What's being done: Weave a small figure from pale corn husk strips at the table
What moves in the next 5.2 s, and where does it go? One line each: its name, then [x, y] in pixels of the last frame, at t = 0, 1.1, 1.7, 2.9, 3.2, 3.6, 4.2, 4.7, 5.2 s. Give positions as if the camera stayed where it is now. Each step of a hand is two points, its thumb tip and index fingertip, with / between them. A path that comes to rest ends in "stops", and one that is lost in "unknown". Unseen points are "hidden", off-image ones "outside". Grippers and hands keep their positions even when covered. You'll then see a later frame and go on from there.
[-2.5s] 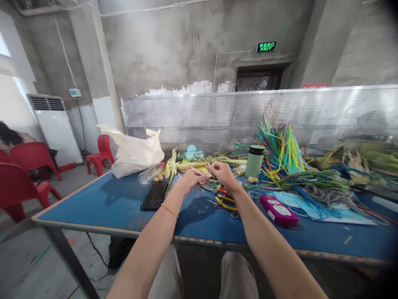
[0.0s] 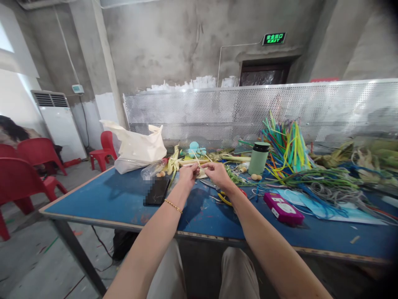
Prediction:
pale corn husk strip weaving: [201, 166] [204, 165] [207, 166] [210, 164] [209, 164] [210, 167] [209, 170] stops
left hand: [202, 163]/[198, 166] [208, 168]/[203, 169] [213, 173]/[208, 173] [214, 172]/[209, 175] [212, 171]/[210, 170] [211, 174]/[208, 174] [213, 178]/[210, 177] [213, 178]/[210, 178] [215, 181]/[209, 182]
right hand: [205, 171]/[200, 169] [207, 167]/[206, 172] [207, 165]/[207, 169] [205, 164]/[209, 170] [207, 162]/[210, 167] [210, 163]/[207, 163] [211, 169]/[207, 171] [209, 172]/[207, 173] [206, 173]/[207, 176]

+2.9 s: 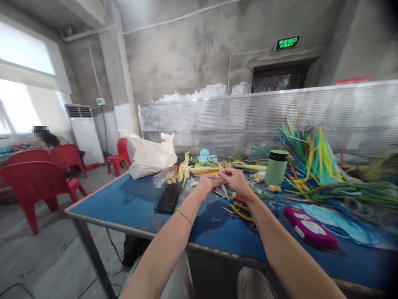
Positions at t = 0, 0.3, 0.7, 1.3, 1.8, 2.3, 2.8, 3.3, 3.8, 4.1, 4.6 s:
pale corn husk strip weaving: [220, 174] [220, 174] [220, 176] [220, 180] [219, 180] [217, 182] [219, 178] stops
left hand: [225, 183]/[220, 185] [223, 181]/[220, 180] [222, 184]/[219, 184] [224, 188]/[220, 187] [224, 188]/[220, 188] [226, 191]/[220, 193] [221, 181]/[218, 179] stops
right hand: [215, 173]/[220, 179] [217, 171]/[220, 177] [221, 172]/[217, 172] [222, 179]/[218, 181] [220, 182]/[218, 183] [216, 182]/[218, 186] [220, 172]/[222, 180] [220, 180]/[221, 184] stops

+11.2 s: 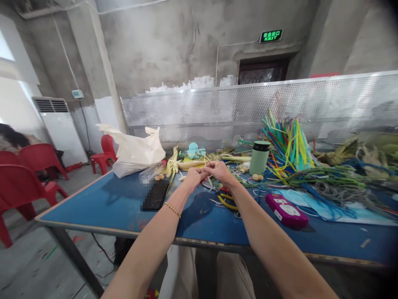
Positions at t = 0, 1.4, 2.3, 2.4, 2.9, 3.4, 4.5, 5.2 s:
left hand: [211, 173]/[207, 178] [211, 175]/[207, 180] [209, 169]/[203, 168] stops

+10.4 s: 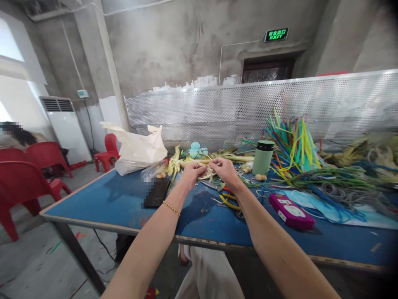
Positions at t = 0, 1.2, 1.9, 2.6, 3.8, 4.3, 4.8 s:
left hand: [210, 167]/[205, 171] [211, 172]/[209, 171] [205, 164]/[203, 162] [213, 167]/[208, 172] stops

